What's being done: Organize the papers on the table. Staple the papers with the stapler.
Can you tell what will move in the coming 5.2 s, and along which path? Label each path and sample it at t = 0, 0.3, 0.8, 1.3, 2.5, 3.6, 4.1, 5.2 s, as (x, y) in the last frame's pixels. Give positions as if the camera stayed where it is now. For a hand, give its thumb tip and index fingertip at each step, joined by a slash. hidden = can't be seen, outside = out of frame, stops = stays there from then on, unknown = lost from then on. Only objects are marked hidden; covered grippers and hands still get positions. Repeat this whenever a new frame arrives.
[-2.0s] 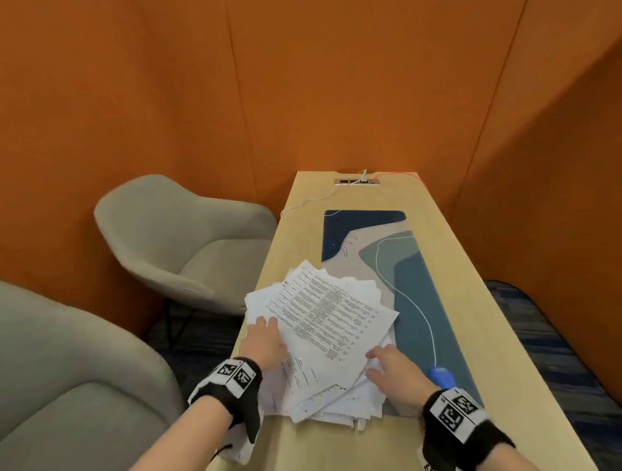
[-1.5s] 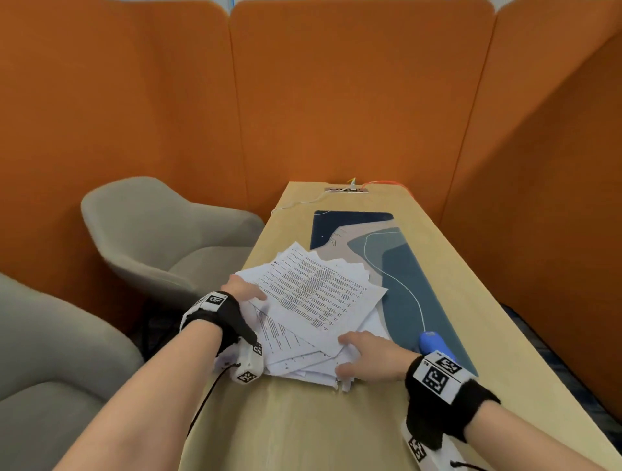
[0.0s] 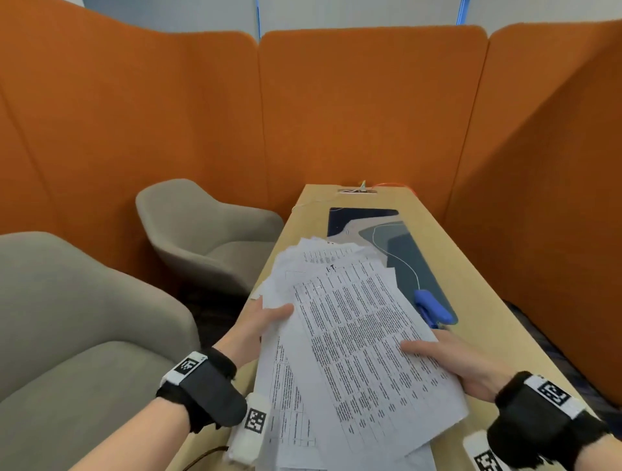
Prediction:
blue stapler: (433, 308) (433, 308) (428, 309) (416, 322) (383, 362) (358, 372) (353, 366) (348, 350)
set of printed papers marked I.T.: (360, 354) (370, 381) (372, 401) (379, 455) stops
left hand: (295, 309)/(297, 298) (301, 315)/(300, 308) (338, 382)/(323, 341) (349, 395)/(338, 359) (345, 420)/(329, 370) (348, 439)/(333, 365) (348, 438)/(332, 365) (371, 440)/(328, 358)
right hand: (401, 350)/(393, 342) (410, 363)/(404, 361) (418, 303)/(435, 296) (411, 309)/(406, 321) (380, 355)/(387, 364) (370, 376)/(373, 375) (366, 374)/(368, 364) (355, 365)/(364, 359)

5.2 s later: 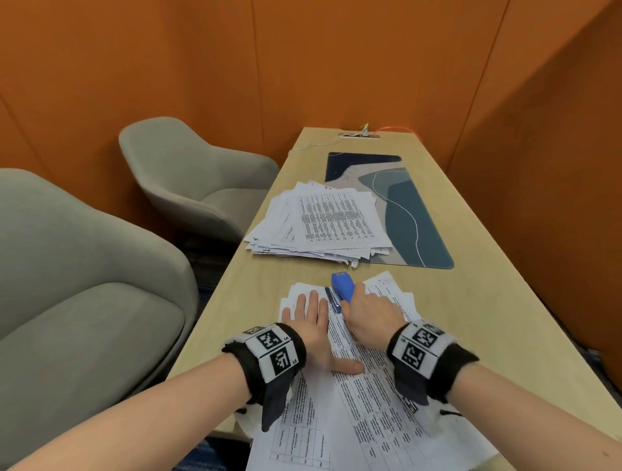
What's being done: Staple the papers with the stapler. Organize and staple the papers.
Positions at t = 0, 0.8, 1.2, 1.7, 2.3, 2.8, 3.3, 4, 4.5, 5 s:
blue stapler: (342, 290) (392, 284) (485, 323) (493, 333) (501, 345) stops
set of printed papers marked I.T.: (362, 388) (362, 388) (362, 388) (362, 388) (362, 388) (362, 388) (362, 388) (375, 376) (378, 333) (384, 232)
left hand: (361, 369)/(322, 298) (378, 288)/(370, 283) (389, 268)/(389, 270) outside outside outside outside (324, 311)/(329, 270) (331, 267)/(330, 258) (327, 208)/(327, 197)
right hand: (348, 303)/(358, 299) (396, 297)/(402, 293) (489, 326)/(505, 338) outside outside outside outside (419, 326)/(423, 332) (412, 305)/(415, 301) (424, 237)/(418, 216)

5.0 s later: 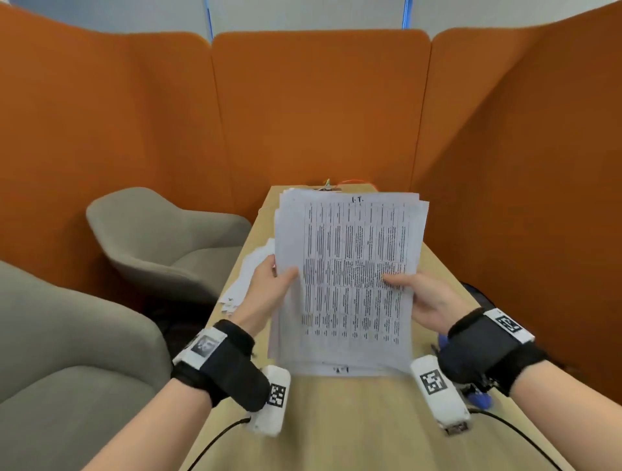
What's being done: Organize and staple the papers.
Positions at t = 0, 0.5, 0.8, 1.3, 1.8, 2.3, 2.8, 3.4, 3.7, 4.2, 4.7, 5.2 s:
set of printed papers marked I.T.: (347, 282) (330, 272) (328, 272) (325, 278) (320, 281) (318, 276) (313, 280) (312, 288) (311, 266) (315, 273) (331, 379) (330, 400)
left hand: (295, 264)/(294, 254) (287, 254)/(271, 239) (280, 243)/(256, 217) (276, 228)/(287, 207) (275, 231)/(279, 207) (260, 225)/(268, 210) (254, 232)/(239, 214) (250, 253)/(254, 252) (252, 242)/(255, 244) (264, 260)/(260, 248) (282, 338)/(292, 326) (272, 334)/(270, 338)
right hand: (384, 281)/(376, 262) (374, 247)/(371, 238) (375, 232)/(366, 226) (380, 221)/(358, 205) (371, 232)/(360, 202) (377, 221)/(355, 204) (365, 221)/(366, 210) (361, 233)/(356, 231) (354, 217)/(350, 222) (356, 258)/(351, 248) (370, 339)/(355, 325) (369, 361)/(355, 352)

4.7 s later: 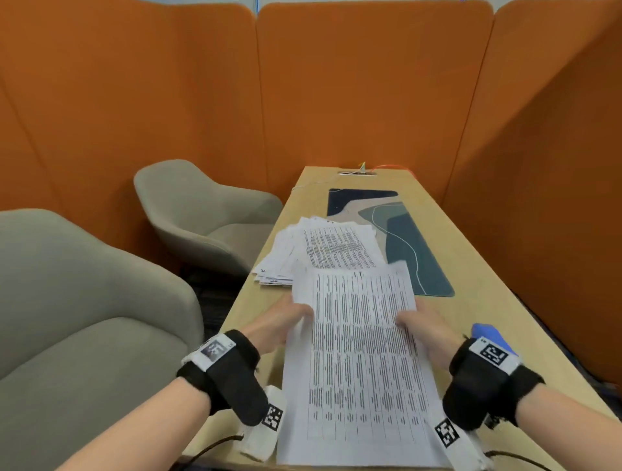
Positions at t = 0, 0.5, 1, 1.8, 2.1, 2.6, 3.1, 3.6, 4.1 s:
blue stapler: (491, 337) (491, 337) (493, 370) (336, 256) (321, 268) (308, 264) (302, 256) (302, 255) (428, 288)
set of printed papers marked I.T.: (358, 354) (352, 376) (355, 382) (346, 372) (342, 369) (336, 370) (333, 372) (335, 368) (363, 329)
left hand: (313, 310)/(323, 300) (303, 306)/(300, 310) (299, 303)/(301, 304) (302, 284)/(302, 291) (304, 282)/(301, 287) (307, 277)/(302, 283) (319, 290)/(316, 283) (320, 292)/(311, 281) (309, 273)/(318, 270)
right hand: (402, 321)/(387, 306) (398, 342)/(384, 332) (457, 317)/(477, 330) (327, 234)/(349, 242) (315, 235)/(324, 257) (304, 232)/(314, 249) (301, 233)/(304, 251) (299, 228)/(306, 248) (415, 242)/(402, 261)

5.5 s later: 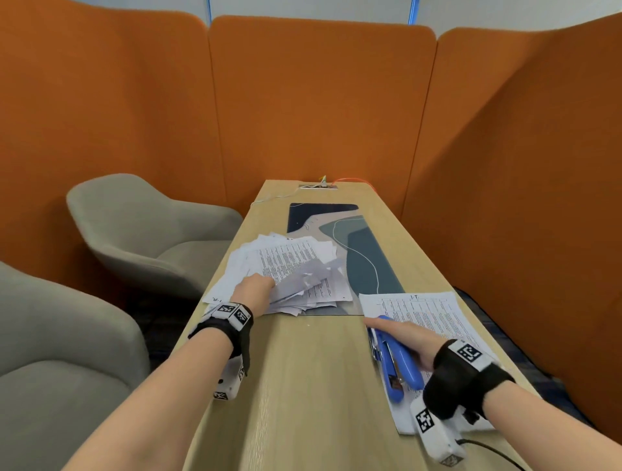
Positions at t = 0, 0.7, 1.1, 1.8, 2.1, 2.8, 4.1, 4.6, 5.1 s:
blue stapler: (394, 358) (393, 307) (373, 337) (369, 356) (377, 348) (401, 378) (310, 379) (281, 379) (275, 381)
set of printed papers: (290, 267) (280, 273) (278, 350) (287, 352) (292, 348) (311, 424) (296, 452) stops
left hand: (261, 292)/(265, 297) (270, 290)/(264, 296) (282, 390)/(275, 381) (233, 339)/(234, 333) (235, 355)/(241, 340) (245, 356)/(243, 333) (260, 394)/(251, 356) (261, 400)/(243, 355) (261, 403)/(247, 342)
right hand: (358, 326)/(369, 342) (383, 268)/(372, 291) (350, 296)/(340, 311) (345, 314)/(339, 327) (355, 307)/(347, 322) (366, 332)/(365, 355) (281, 379)/(298, 375) (267, 372)/(281, 371) (263, 364)/(272, 365)

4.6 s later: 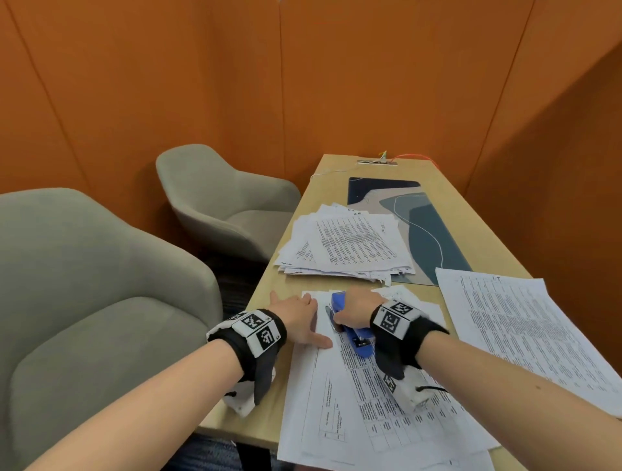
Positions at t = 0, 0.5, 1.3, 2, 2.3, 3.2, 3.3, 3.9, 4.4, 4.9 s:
blue stapler: (351, 326) (345, 327) (337, 308) (410, 324) (425, 333) (409, 317) (409, 317) (405, 312) stops
set of printed papers: (374, 384) (374, 384) (374, 384) (374, 384) (390, 381) (386, 387) stops
left hand: (332, 342)/(313, 305) (331, 344)/(316, 294) (331, 345)/(316, 294) (333, 344)/(326, 294) (364, 325)/(371, 304) (395, 346)/(370, 295) (395, 345)/(369, 294) (394, 346)/(370, 295) (397, 345)/(368, 292) (413, 360)/(378, 295)
right hand: (338, 319)/(352, 319) (334, 312)/(344, 313) (331, 308)/(347, 303) (406, 316)/(420, 314) (420, 330)/(435, 327) (410, 316)/(419, 318) (410, 315)/(417, 318) (407, 313)/(416, 310) (406, 309)/(414, 319) (402, 311)/(411, 312)

